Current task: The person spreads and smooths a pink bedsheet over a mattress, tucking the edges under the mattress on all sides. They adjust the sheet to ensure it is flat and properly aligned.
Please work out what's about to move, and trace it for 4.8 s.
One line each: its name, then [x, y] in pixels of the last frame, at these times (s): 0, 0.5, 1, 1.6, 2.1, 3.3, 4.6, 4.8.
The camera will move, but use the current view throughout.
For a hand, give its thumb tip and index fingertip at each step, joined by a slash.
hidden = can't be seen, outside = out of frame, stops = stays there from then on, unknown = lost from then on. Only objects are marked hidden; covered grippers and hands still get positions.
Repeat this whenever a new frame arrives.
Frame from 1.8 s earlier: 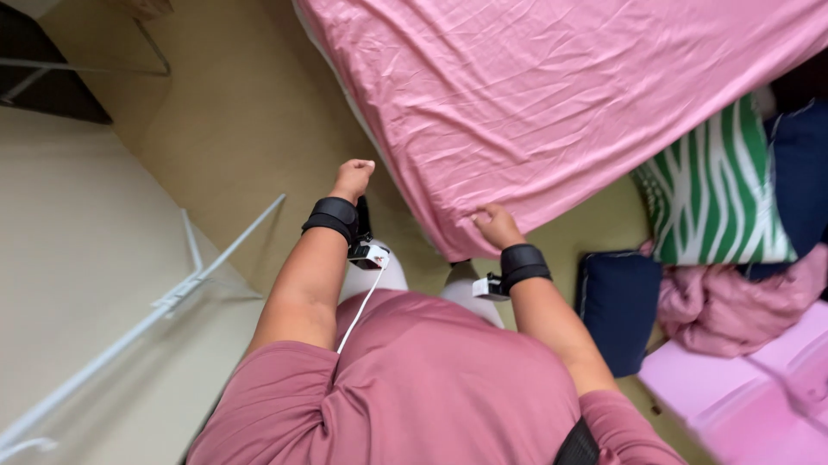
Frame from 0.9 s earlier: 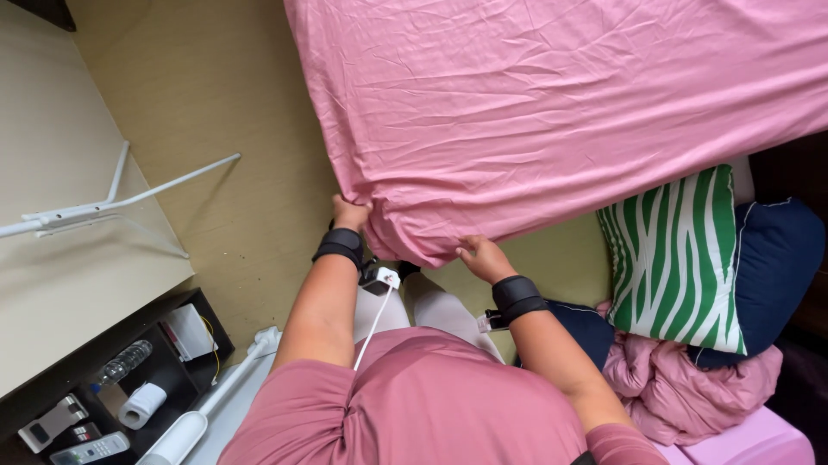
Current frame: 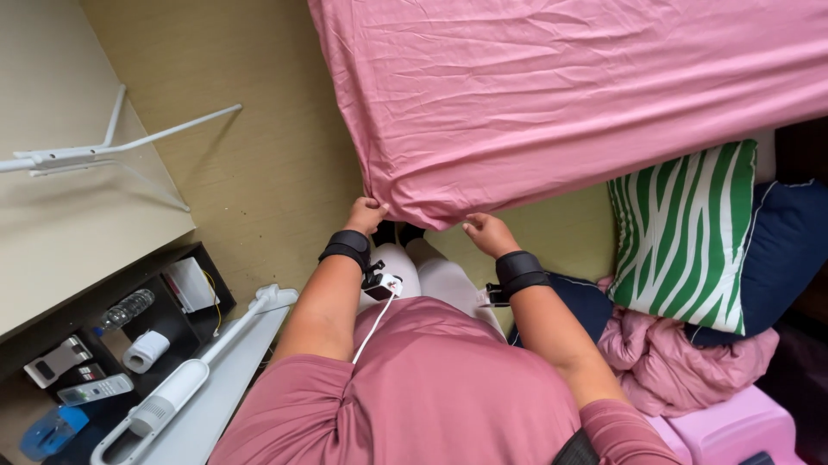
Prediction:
pink bedsheet: [543, 88] [547, 118] [566, 102] [572, 77] [603, 62] [597, 46] [600, 38] [629, 24]
left hand: [389, 203]/[379, 201] [410, 209]/[410, 201] [424, 221]/[422, 215] [424, 225]/[424, 225] [402, 199]/[398, 194] [406, 179]/[403, 166] [396, 170]/[398, 165] [402, 179]/[403, 174]
right hand: [464, 225]/[468, 215] [462, 227]/[464, 217] [484, 212]/[485, 212] [492, 174]/[490, 174] [536, 178]/[537, 174] [549, 186]/[553, 191] [502, 200]/[499, 203] [526, 193]/[528, 183]

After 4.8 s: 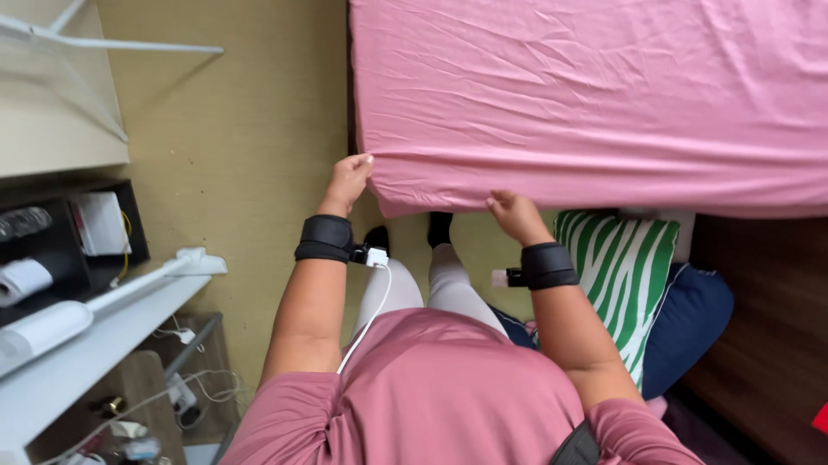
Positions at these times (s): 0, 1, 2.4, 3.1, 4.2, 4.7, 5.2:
pink bedsheet: [582, 103] [582, 103] [582, 103] [582, 103] [537, 145] [530, 147] [529, 150]
left hand: [371, 160]/[372, 157] [394, 79]/[391, 79] [508, 158]/[498, 154] [479, 204]/[468, 198] [443, 178]/[453, 169] [440, 178]/[449, 165] [438, 177]/[448, 163]
right hand: [487, 204]/[491, 197] [731, 195]/[734, 183] [686, 231]/[683, 223] [603, 218]/[596, 214] [621, 185]/[598, 171] [614, 185]/[599, 172] [616, 179]/[599, 164]

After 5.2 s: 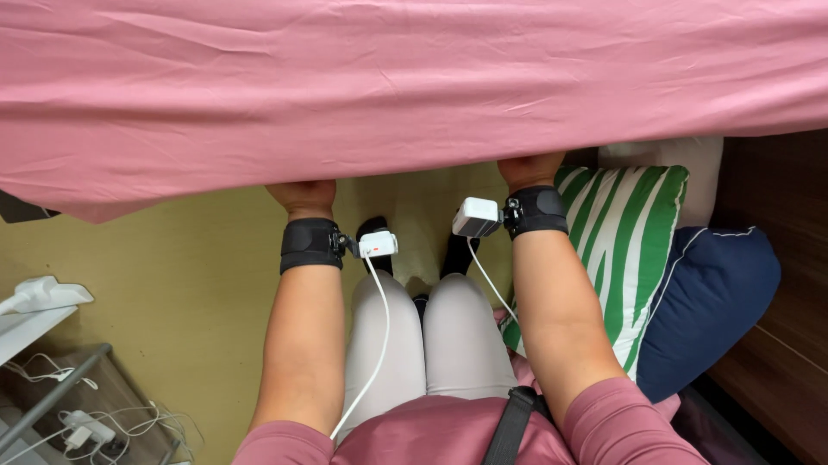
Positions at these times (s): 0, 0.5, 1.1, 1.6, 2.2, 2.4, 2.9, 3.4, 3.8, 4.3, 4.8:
pink bedsheet: [401, 84] [407, 73] [409, 66] outside stops
left hand: [259, 154]/[280, 127] [238, 167]/[261, 124] [245, 157]/[261, 130] [246, 173]/[270, 163] [356, 152]/[365, 140] [503, 153]/[492, 132] [597, 157]/[574, 134] outside outside outside outside
right hand: [564, 112]/[533, 89] [573, 118]/[547, 92] [561, 125]/[535, 96] [583, 144]/[551, 143] [821, 286]/[792, 264] outside outside outside outside outside outside

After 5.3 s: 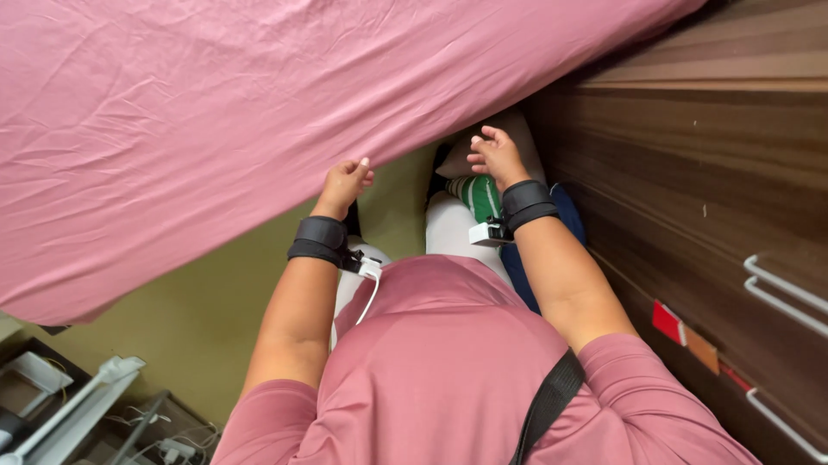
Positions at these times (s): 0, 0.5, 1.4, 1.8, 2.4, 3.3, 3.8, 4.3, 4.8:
pink bedsheet: [272, 103] [272, 103] [371, 103] [377, 108] [387, 95] [383, 83] [377, 79] [357, 101] [347, 110]
left hand: [366, 159]/[370, 165] [380, 159]/[388, 162] [366, 164]/[375, 161] [365, 157]/[374, 154] [338, 148]/[348, 145] [338, 144]/[348, 140] [333, 151]/[342, 147] [310, 181]/[319, 174] [279, 174]/[289, 167]
right hand: [475, 137]/[481, 128] [498, 114]/[495, 110] [515, 95]/[502, 91] [521, 94]/[510, 95] [537, 85]/[517, 76] [554, 94]/[531, 85] [561, 103]/[535, 94] [507, 92]/[481, 85] [484, 87]/[458, 83]

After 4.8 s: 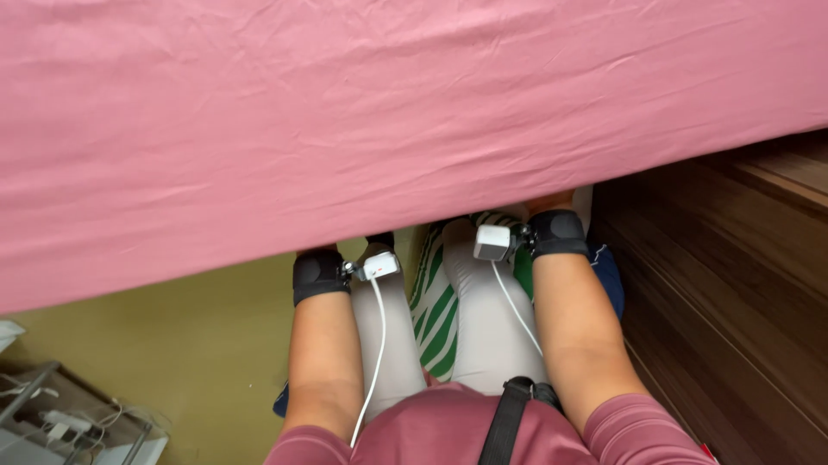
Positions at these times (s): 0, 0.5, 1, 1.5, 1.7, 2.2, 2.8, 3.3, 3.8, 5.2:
pink bedsheet: [375, 116] [329, 147] [326, 150] [297, 126] [297, 126] [297, 126] [297, 126] [297, 126] [297, 126] [148, 199]
left hand: [239, 169]/[257, 157] [198, 210]/[216, 197] [237, 188]/[249, 177] [229, 230]/[235, 215] [196, 299]/[204, 278] [79, 389]/[104, 364] [60, 383]/[86, 359] [56, 392]/[80, 368] [94, 331]/[110, 315] [28, 262]/[48, 231]
right hand: [583, 122]/[542, 99] [506, 149]/[468, 133] [499, 146]/[470, 135] [520, 167]/[506, 157] [518, 189]/[505, 182] [500, 336]/[499, 306] [496, 371]/[485, 344] [303, 318]/[299, 304] [247, 315]/[249, 310] [248, 216]/[229, 192]

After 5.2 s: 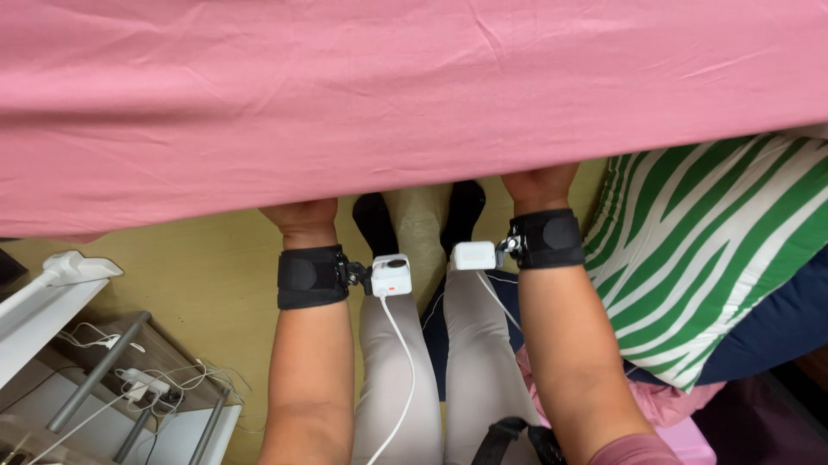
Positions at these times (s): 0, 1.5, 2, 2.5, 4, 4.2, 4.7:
pink bedsheet: [401, 93] [369, 81] [365, 78] [372, 56] hidden hidden hidden
left hand: [246, 165]/[270, 124] [185, 194]/[203, 167] [200, 153]/[216, 131] [189, 174]/[200, 152] outside outside outside
right hand: [582, 115]/[540, 85] [543, 116]/[505, 89] [513, 110]/[475, 85] [515, 131]/[488, 117] unknown

